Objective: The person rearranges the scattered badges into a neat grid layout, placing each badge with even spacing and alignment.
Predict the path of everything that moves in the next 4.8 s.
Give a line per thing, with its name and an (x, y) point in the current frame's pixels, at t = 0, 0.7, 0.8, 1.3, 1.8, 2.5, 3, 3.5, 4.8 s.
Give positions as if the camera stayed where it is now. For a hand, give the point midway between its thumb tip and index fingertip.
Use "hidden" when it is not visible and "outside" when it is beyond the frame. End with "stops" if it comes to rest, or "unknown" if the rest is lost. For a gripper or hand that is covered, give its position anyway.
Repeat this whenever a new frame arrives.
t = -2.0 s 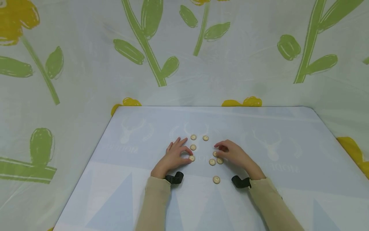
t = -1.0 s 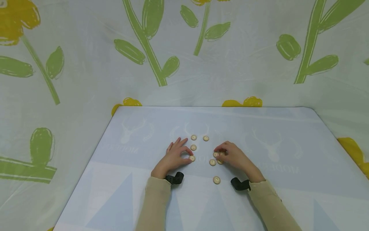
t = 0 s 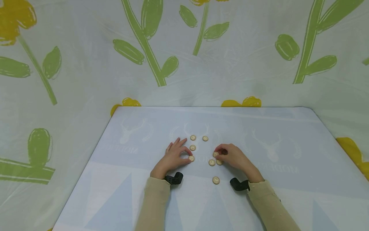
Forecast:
round cream badge: (216, 155) (217, 153) (216, 154) (217, 153) (216, 153) (216, 150) (212, 149) (207, 149) (206, 149)
right hand: (215, 156) (214, 154) (214, 155) (214, 155) (214, 154) (214, 150) (210, 149) (206, 149) (205, 151)

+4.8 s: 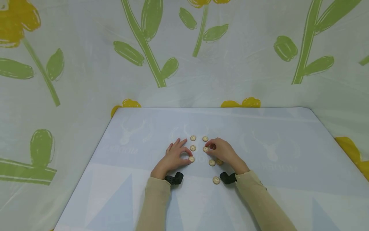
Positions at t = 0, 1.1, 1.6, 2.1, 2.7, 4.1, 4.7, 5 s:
right hand: (205, 151) (205, 151) (206, 151) (205, 151) (205, 151) (219, 154) (220, 157) (217, 159)

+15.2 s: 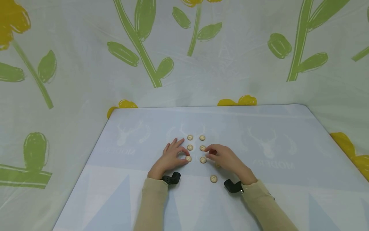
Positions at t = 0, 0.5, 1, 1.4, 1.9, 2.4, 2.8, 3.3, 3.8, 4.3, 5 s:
round cream badge: hidden (218, 165) (218, 165) (217, 164) (218, 165) (216, 164) (216, 162) (219, 153) (219, 149) (217, 144) (213, 137)
right hand: (205, 156) (213, 156) (214, 162) (216, 166) (217, 166) (216, 165) (214, 164) (218, 154) (217, 150) (215, 144) (212, 137)

